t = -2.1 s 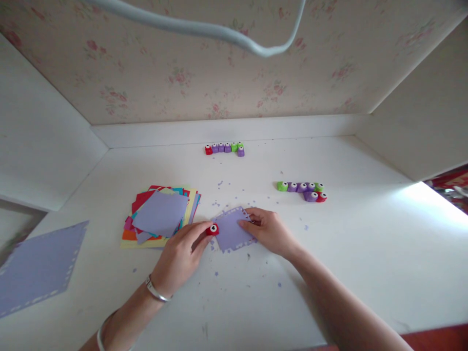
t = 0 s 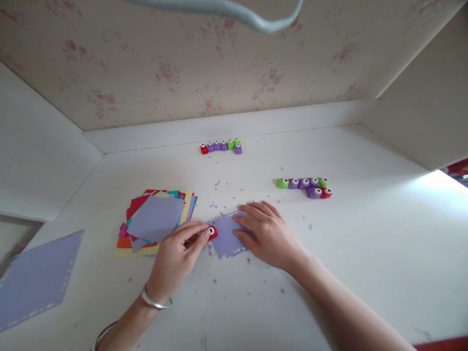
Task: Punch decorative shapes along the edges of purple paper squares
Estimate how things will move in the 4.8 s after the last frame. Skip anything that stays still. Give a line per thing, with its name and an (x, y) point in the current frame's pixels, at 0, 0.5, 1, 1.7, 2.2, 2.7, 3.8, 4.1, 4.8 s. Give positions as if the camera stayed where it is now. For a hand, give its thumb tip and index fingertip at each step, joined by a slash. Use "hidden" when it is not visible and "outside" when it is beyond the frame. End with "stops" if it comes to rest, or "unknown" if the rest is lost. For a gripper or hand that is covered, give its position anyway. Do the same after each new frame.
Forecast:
red craft punch: (212, 233) (211, 231) (212, 231) (213, 233) (213, 232) (213, 233) (211, 236) (203, 241) (197, 245)
left hand: (209, 233)/(211, 230) (211, 237)/(211, 227) (212, 238)/(212, 228) (211, 230)/(214, 227) (213, 230)/(213, 227) (214, 229)/(213, 227) (218, 231)/(211, 233) (208, 235)/(205, 236) (198, 254)/(194, 227)
right hand: (239, 230)/(233, 219) (240, 230)/(234, 219) (240, 230)/(234, 218) (239, 232)/(234, 220) (239, 232)/(234, 220) (239, 231)/(234, 219) (238, 233)/(233, 217) (238, 232)/(234, 218) (234, 244)/(226, 223)

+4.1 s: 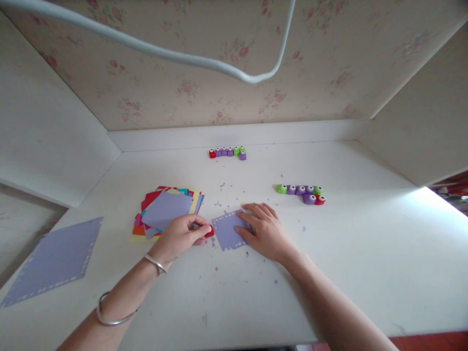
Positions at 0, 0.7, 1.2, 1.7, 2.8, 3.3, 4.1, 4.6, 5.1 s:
small purple paper square: (231, 230) (231, 230) (231, 230) (231, 230) (231, 230) (231, 230) (233, 218) (235, 209) (237, 209)
red craft punch: (210, 231) (205, 234) (264, 228) (300, 198) stops
purple craft punch: (243, 155) (243, 155) (243, 155) (243, 155) (244, 155) (239, 163) (207, 223) (211, 224) (211, 225)
left hand: (214, 226)/(211, 228) (205, 241)/(203, 219) (226, 241)/(229, 234) (220, 239)/(224, 241) (248, 156)/(239, 152) (240, 164)/(238, 160) (204, 229)/(207, 217) (208, 230)/(211, 220) (208, 230)/(211, 220)
right hand: (240, 227)/(237, 215) (236, 234)/(231, 217) (264, 232)/(265, 222) (295, 199)/(301, 195) (250, 198)/(249, 206) (248, 201)/(247, 207) (238, 233)/(236, 217) (241, 229)/(237, 229) (246, 216)/(247, 204)

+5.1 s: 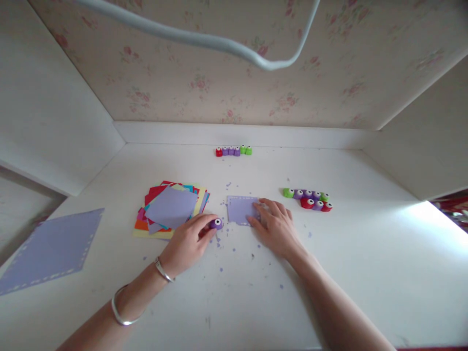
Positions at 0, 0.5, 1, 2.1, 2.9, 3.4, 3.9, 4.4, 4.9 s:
small purple paper square: (244, 210) (245, 211) (245, 216) (242, 220) (241, 220) (242, 221) (242, 221) (242, 221) (239, 225)
right hand: (253, 218)/(254, 205) (255, 217)/(256, 204) (260, 211)/(258, 211) (256, 213)/(253, 215) (254, 212)/(252, 214) (254, 213)/(252, 214) (256, 213)/(253, 214) (255, 213)/(253, 214) (250, 219)/(249, 217)

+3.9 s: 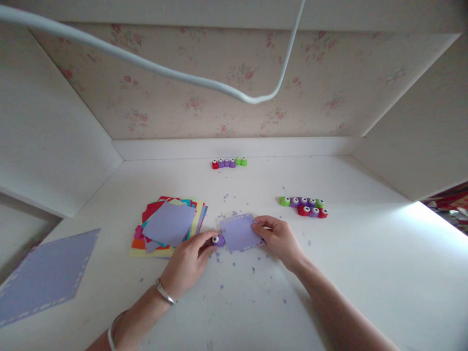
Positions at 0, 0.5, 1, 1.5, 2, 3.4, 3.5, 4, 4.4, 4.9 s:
left hand: (215, 247)/(219, 235) (215, 247)/(219, 236) (218, 247)/(219, 235) (219, 246)/(221, 234) (217, 246)/(219, 234) (220, 242)/(219, 229) (220, 235)/(220, 229) (227, 235)/(226, 233) stops
right hand: (253, 224)/(251, 225) (253, 225)/(251, 225) (248, 231)/(247, 229) (248, 236)/(246, 226) (242, 252)/(235, 233) stops

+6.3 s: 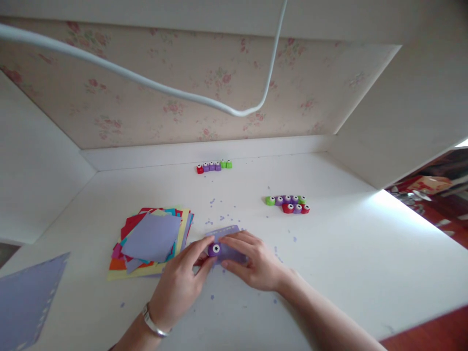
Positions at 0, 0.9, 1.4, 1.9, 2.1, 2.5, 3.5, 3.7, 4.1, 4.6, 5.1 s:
small purple paper square: (226, 245) (226, 245) (226, 245) (226, 245) (226, 245) (226, 245) (227, 243) (229, 240) (232, 233) (230, 238) (229, 239)
purple craft punch: (214, 250) (279, 211) stops
red craft punch: (200, 170) (200, 170) (200, 170) (200, 170) (197, 171) (192, 176) (200, 245) (200, 246) (203, 248) stops
left hand: (212, 259)/(214, 238) (218, 265)/(228, 263) (213, 247)/(218, 246) (201, 171)/(197, 166) unknown
right hand: (226, 263)/(219, 241) (275, 211)/(276, 207) (262, 213)/(263, 203) (253, 217)/(249, 216) (253, 216)/(250, 216) (254, 216)/(249, 217) (237, 242)/(235, 224) (241, 235)/(239, 230) (243, 227)/(242, 232) (240, 232)/(246, 239) (240, 232)/(243, 238)

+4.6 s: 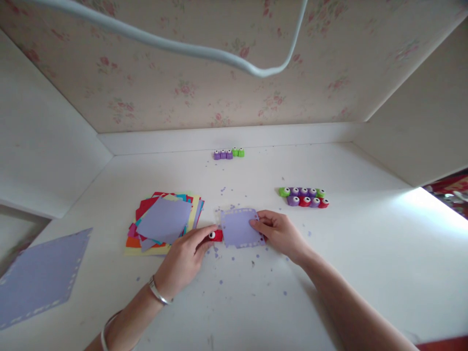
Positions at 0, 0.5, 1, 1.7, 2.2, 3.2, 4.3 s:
red craft punch: (216, 236) (216, 237) (217, 238) (221, 238) (220, 234) (225, 236) (225, 236)
right hand: (251, 222)/(257, 229) (251, 222)/(254, 229) (250, 223)/(254, 230) (250, 230)/(249, 205) (244, 247)/(238, 222) stops

